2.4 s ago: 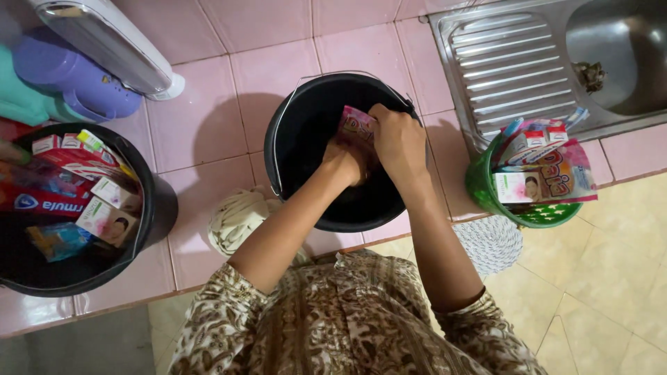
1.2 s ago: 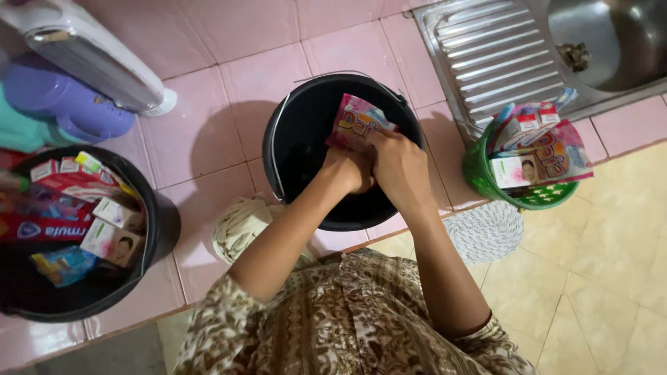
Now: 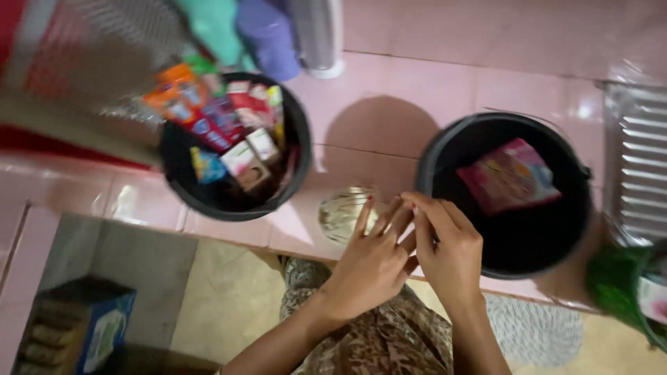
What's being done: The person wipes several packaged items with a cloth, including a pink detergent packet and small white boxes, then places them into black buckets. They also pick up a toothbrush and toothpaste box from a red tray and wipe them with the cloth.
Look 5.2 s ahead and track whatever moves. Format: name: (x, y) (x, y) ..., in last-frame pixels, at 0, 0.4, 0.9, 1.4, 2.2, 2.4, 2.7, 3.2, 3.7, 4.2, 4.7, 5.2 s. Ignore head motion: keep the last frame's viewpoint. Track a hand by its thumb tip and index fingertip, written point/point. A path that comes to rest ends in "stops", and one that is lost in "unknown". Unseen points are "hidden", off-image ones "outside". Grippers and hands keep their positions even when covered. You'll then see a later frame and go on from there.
left hand: (417, 256)/(417, 217) (330, 259)/(329, 227) (194, 263)/(180, 239) (131, 304)/(82, 272) outside outside outside outside outside outside outside outside
right hand: (417, 209)/(407, 194) (325, 223)/(310, 205) (213, 252)/(183, 241) (127, 292)/(105, 276) outside outside outside outside outside outside outside outside

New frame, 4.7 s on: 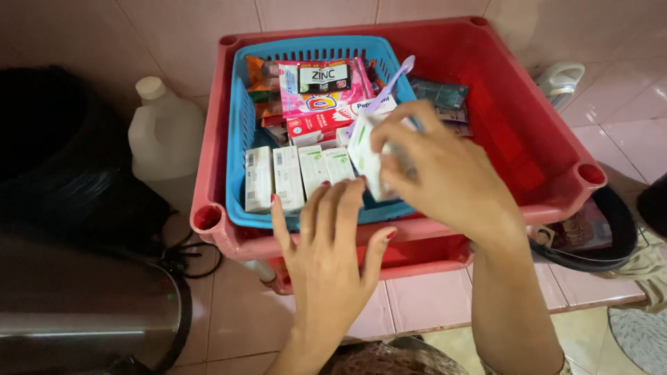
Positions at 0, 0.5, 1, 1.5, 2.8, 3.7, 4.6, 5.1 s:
cream cloth: (641, 271) (641, 271) (641, 271) (641, 271) (629, 236) outside outside outside
small white soap box: (369, 154) (489, 243) outside outside (643, 211) outside outside outside
small white soap box: (396, 151) (549, 224) outside outside (660, 170) outside stops
left hand: (390, 227)/(358, 187) (437, 323)/(345, 225) (654, 358)/(571, 283) outside/(639, 280) (564, 210)/(566, 204) (610, 176)/(635, 173) (657, 171)/outside outside
right hand: (382, 178)/(380, 163) (461, 309)/(455, 276) outside outside (606, 209)/(609, 190) outside outside outside

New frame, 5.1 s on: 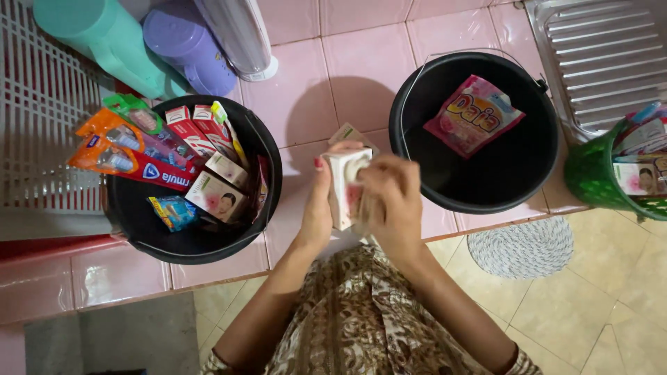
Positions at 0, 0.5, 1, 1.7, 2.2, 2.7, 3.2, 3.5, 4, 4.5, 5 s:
cream cloth: (365, 198) (367, 200) (348, 220) (340, 206) (380, 212) (364, 205) (351, 207) (343, 197) (359, 210) (397, 204) (387, 233)
small white soap box: (347, 187) (353, 192) (330, 169) (342, 175) (340, 190) (350, 191) (353, 175) (350, 177) (356, 185) (367, 202) (368, 196)
left hand: (313, 160)/(356, 147) (321, 165)/(369, 160) (304, 151)/(319, 135) (322, 160)/(341, 155) (329, 180)/(336, 157) (328, 167)/(352, 159) (325, 154)/(347, 145) (323, 160)/(352, 141) (335, 161)/(372, 170) (390, 203)/(382, 159) (388, 233)/(363, 142)
right hand: (357, 197)/(356, 182) (367, 195)/(362, 181) (364, 224)/(351, 217) (349, 219)/(341, 207) (389, 173)/(386, 162) (371, 203)/(352, 188) (364, 209)/(344, 198) (366, 199)/(351, 187) (379, 200)/(363, 178) (417, 177)/(405, 153) (392, 181)/(370, 167)

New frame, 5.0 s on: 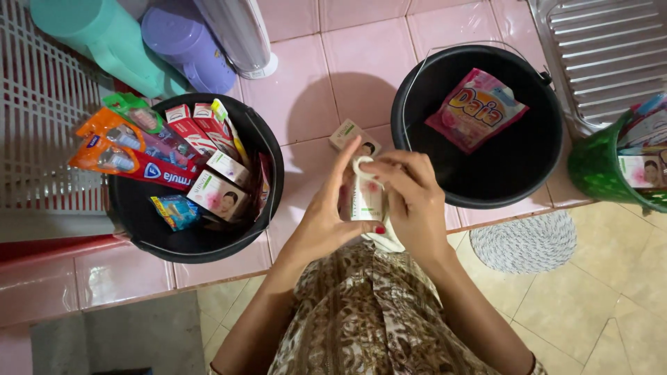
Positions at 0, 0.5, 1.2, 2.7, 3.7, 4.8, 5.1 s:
cream cloth: (386, 231) (392, 203) (345, 186) (356, 212) (357, 211) (374, 204) (369, 208)
small white soap box: (366, 195) (346, 194) (349, 168) (341, 171) (355, 193) (348, 193) (348, 191)
left hand: (387, 232)/(359, 140) (357, 203)/(335, 129) (308, 151)/(349, 147) (289, 148)/(341, 129) (322, 160)/(371, 152) (349, 202)/(359, 158) (348, 195)/(358, 157)
right hand: (389, 180)/(367, 165) (404, 167)/(397, 151) (359, 196)/(356, 177) (358, 211)/(339, 192) (369, 210)/(352, 186) (387, 194)/(377, 171) (382, 194)/(371, 172)

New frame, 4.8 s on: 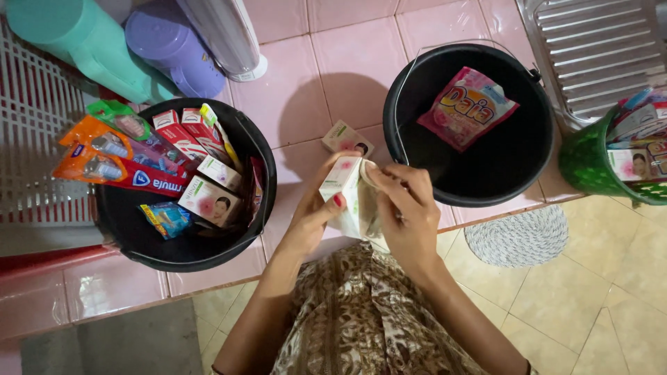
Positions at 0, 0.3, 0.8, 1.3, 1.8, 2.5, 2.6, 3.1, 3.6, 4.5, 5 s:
cream cloth: (370, 203) (366, 208) (387, 206) (377, 219) (378, 227) (361, 192) (350, 210) (356, 221) (346, 222) (362, 226) (367, 232)
small white soap box: (344, 193) (344, 191) (344, 184) (358, 196) (363, 199) (338, 185) (346, 199) (343, 177) (343, 183) (337, 196) (345, 188)
left hand: (345, 202)/(353, 157) (343, 195)/(353, 157) (350, 213)/(347, 151) (362, 217)/(360, 166) (378, 226)/(359, 169) (337, 180)/(323, 151) (331, 167)/(355, 175) (320, 175)/(338, 167) (320, 160)/(346, 148) (303, 163)/(345, 165) (318, 160)/(350, 159)
right hand: (383, 193)/(373, 170) (378, 193)/(366, 171) (405, 172)/(402, 149) (378, 201)/(362, 184) (376, 178)/(369, 168) (350, 228)/(328, 220) (369, 211)/(342, 196) (372, 196)/(353, 184) (359, 203)/(338, 194) (365, 180)/(342, 163) (365, 173)/(345, 157)

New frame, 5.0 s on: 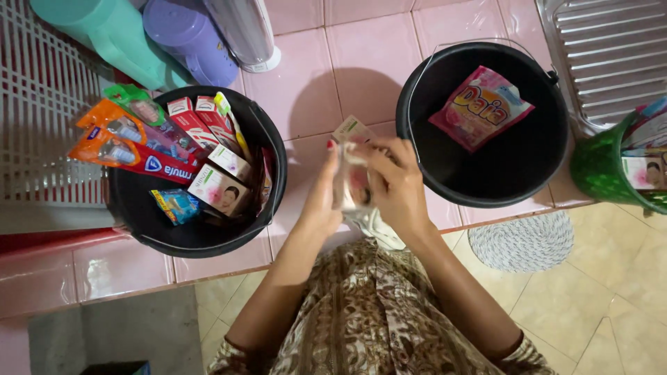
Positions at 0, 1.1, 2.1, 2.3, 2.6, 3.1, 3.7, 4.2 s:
cream cloth: (375, 224) (359, 208) (347, 202) (348, 200) (352, 190) (378, 217) (371, 192) (376, 209)
small white soap box: (354, 179) (340, 161) (353, 173) (347, 179) (344, 180) (352, 185) (352, 191) (359, 190)
left hand: (329, 150)/(360, 151) (316, 152)/(342, 151) (325, 153)/(357, 143) (313, 148)/(358, 145) (322, 157)/(355, 145) (329, 156)/(360, 154) (332, 165)/(355, 167) (346, 162)/(367, 168)
right hand: (375, 164)/(357, 147) (370, 200)/(356, 192) (367, 201)/(346, 190) (351, 208)/(335, 202) (366, 193)/(354, 177) (391, 178)/(383, 155) (387, 194)/(376, 171) (388, 182)/(381, 161)

